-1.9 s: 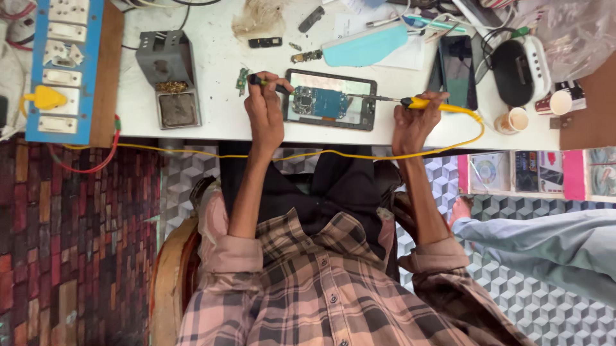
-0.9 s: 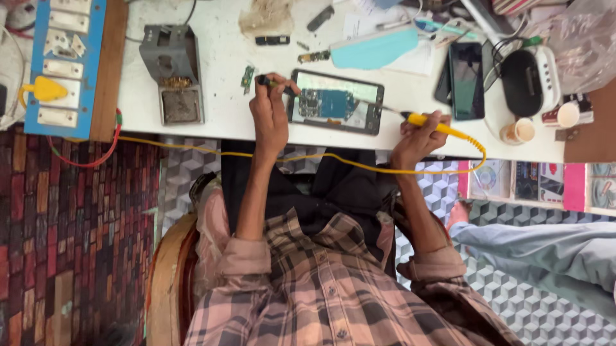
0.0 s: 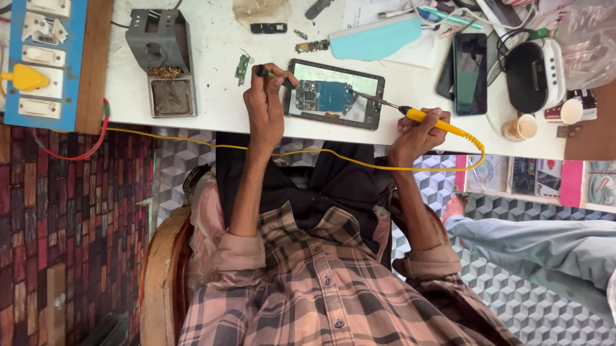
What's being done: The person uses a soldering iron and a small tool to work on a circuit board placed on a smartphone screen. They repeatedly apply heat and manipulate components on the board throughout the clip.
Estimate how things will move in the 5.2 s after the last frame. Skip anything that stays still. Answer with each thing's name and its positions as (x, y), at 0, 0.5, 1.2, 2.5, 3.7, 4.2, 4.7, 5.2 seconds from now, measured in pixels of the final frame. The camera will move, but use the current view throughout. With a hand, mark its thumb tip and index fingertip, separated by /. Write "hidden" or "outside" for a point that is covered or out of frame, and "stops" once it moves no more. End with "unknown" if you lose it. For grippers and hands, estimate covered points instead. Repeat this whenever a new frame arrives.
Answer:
yellow soldering iron: (414, 114) (413, 113) (412, 112) (415, 112) (417, 116) (415, 115) (423, 112) (433, 118)
left hand: (275, 72)/(283, 76) (275, 72)/(283, 76) (274, 73)/(283, 77) (275, 73)/(283, 76) (281, 77)/(285, 78) (279, 78)/(286, 81) (280, 79)/(285, 79) (279, 84)/(285, 82)
right hand: (441, 110)/(426, 116) (438, 107)/(423, 113) (438, 107)/(423, 115) (441, 108)/(425, 114) (442, 111)/(427, 116) (440, 109)/(424, 117) (452, 109)/(429, 112) (460, 114)/(440, 120)

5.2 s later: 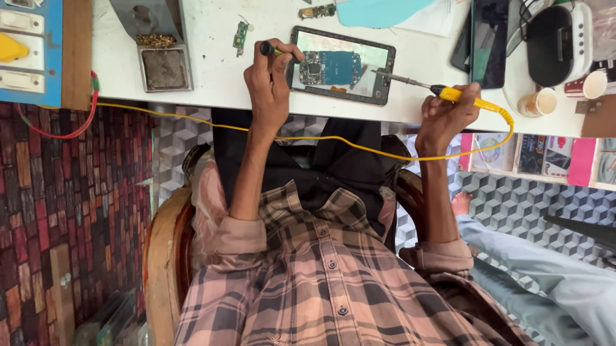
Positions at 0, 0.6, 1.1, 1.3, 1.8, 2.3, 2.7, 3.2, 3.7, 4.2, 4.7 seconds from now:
yellow soldering iron: (448, 93) (436, 97) (433, 99) (434, 100) (433, 100) (428, 87) (410, 87) (410, 86) (450, 77) (441, 102) (435, 104)
right hand: (478, 88)/(455, 95) (463, 90)/(447, 96) (463, 91)/(445, 99) (463, 91)/(445, 99) (460, 91)/(445, 100) (453, 71)/(448, 92) (427, 71)/(425, 95) (428, 70)/(430, 103) (472, 77)/(452, 83) (468, 97)/(449, 101) (463, 98)/(443, 103)

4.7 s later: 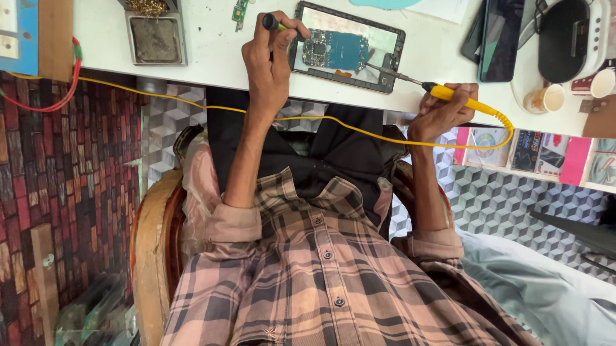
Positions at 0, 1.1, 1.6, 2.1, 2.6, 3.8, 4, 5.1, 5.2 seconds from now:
yellow soldering iron: (441, 92) (439, 89) (440, 88) (439, 90) (439, 82) (426, 96) (428, 102) (447, 74) (443, 74)
right hand: (470, 87)/(449, 92) (469, 83)/(447, 86) (468, 84)/(447, 88) (469, 83)/(448, 87) (467, 74)/(452, 87) (448, 86)/(437, 99) (453, 98)/(433, 98) (474, 69)/(455, 72) (470, 67)/(451, 73)

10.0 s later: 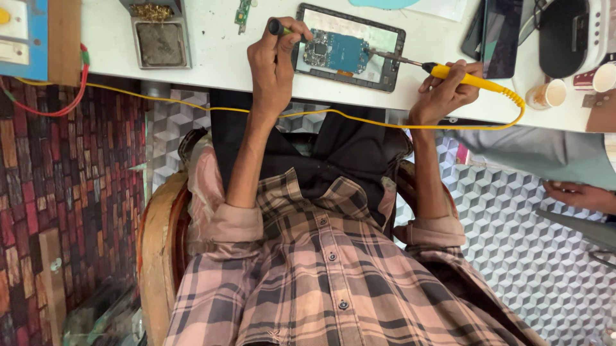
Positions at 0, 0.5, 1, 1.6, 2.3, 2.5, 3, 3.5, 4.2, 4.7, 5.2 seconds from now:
yellow soldering iron: (440, 71) (436, 69) (435, 69) (433, 71) (436, 72) (438, 72) (435, 74) (433, 72) (426, 68) (426, 52) (429, 47)
left hand: (291, 33)/(302, 29) (286, 27)/(295, 26) (288, 31)/(296, 24) (290, 27)/(301, 32) (285, 27)/(295, 33) (285, 25)/(295, 31) (287, 30)/(298, 35) (289, 32)/(300, 37) (290, 27)/(301, 34) (291, 20)/(302, 26) (290, 22)/(304, 26)
right hand: (465, 62)/(450, 72) (463, 57)/(449, 72) (462, 57)/(447, 75) (459, 60)/(445, 74) (463, 65)/(447, 75) (466, 63)/(449, 72) (462, 64)/(445, 75) (460, 64)/(442, 71) (448, 55)/(442, 68) (434, 30)/(434, 60) (436, 24)/(438, 54)

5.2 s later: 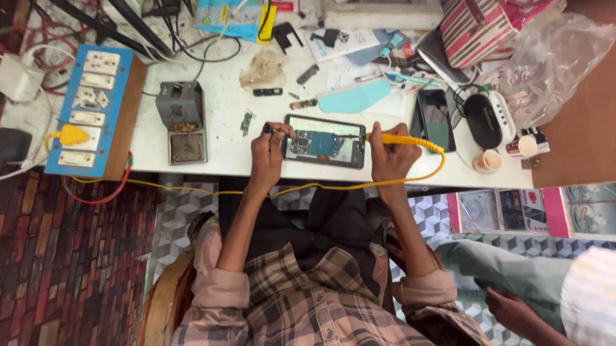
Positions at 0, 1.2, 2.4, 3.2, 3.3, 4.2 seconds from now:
yellow soldering iron: (375, 137) (400, 154) (391, 155) stops
right hand: (376, 124)/(383, 141) (415, 150)/(406, 152) (407, 149)/(400, 154) stops

